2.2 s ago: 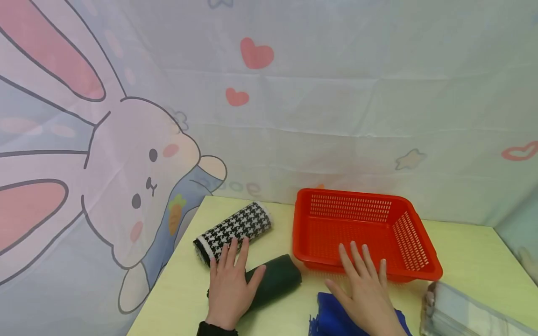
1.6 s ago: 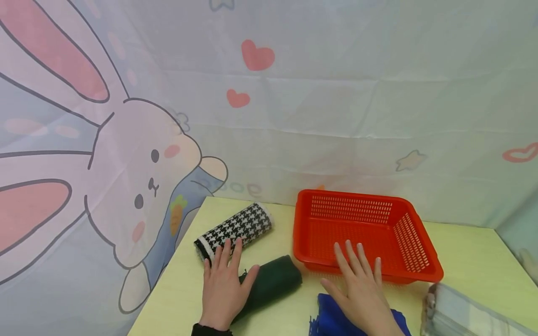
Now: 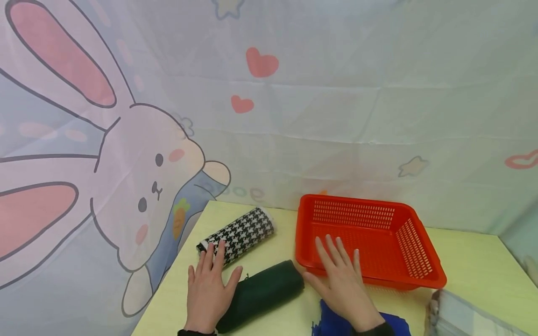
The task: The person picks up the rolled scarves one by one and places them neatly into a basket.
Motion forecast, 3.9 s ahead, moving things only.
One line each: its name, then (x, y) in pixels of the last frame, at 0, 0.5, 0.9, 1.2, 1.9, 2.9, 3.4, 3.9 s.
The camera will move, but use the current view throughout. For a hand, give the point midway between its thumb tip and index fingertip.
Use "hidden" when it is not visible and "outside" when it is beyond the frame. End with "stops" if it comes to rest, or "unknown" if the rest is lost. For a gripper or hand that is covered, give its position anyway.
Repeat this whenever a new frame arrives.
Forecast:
left hand: (242, 248) (239, 248) (239, 247) (236, 248) (232, 246) (227, 242) (225, 242) (222, 241)
right hand: (313, 249) (308, 245) (306, 243) (302, 240) (295, 236) (289, 228) (285, 225) (282, 224)

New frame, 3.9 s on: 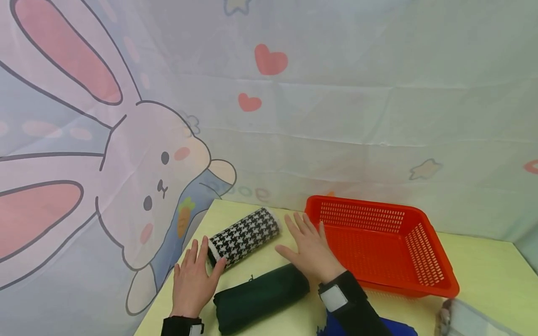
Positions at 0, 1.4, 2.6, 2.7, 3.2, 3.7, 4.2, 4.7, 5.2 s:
left hand: (226, 242) (225, 237) (219, 232) (218, 232) (220, 234) (220, 234) (220, 235) (220, 238) (219, 240)
right hand: (288, 226) (277, 215) (276, 200) (277, 200) (281, 197) (283, 198) (282, 199) (279, 201) (278, 201)

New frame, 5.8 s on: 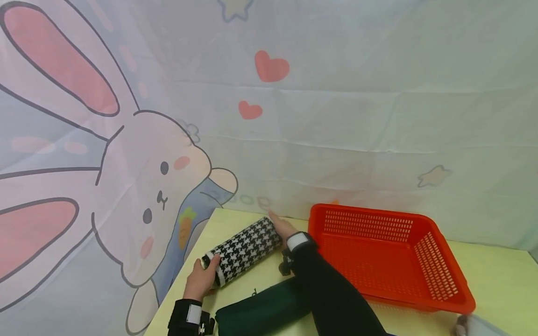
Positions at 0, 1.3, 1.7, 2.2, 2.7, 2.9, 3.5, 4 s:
black-and-white houndstooth rolled scarf: (242, 250) (240, 252) (239, 250) (237, 245) (241, 237) (245, 232) (255, 226) (260, 221)
left hand: (220, 251) (219, 251) (217, 249) (216, 244) (218, 235) (222, 230) (230, 223) (233, 217)
right hand: (280, 213) (280, 221) (279, 219) (278, 217) (281, 210) (287, 207) (294, 203) (301, 198)

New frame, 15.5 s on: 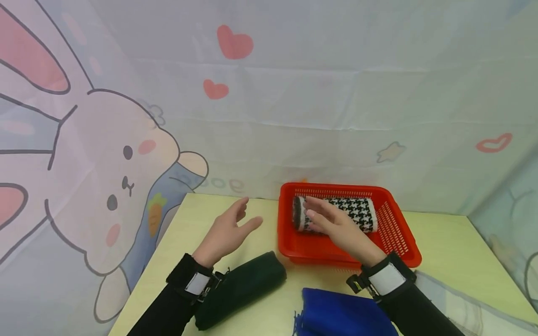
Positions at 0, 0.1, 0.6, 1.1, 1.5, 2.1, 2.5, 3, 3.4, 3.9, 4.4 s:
left hand: (262, 205) (261, 208) (251, 217) (242, 232) unknown
right hand: (311, 204) (310, 206) (305, 214) (298, 229) (293, 238) (290, 247) (289, 252) (288, 255) stops

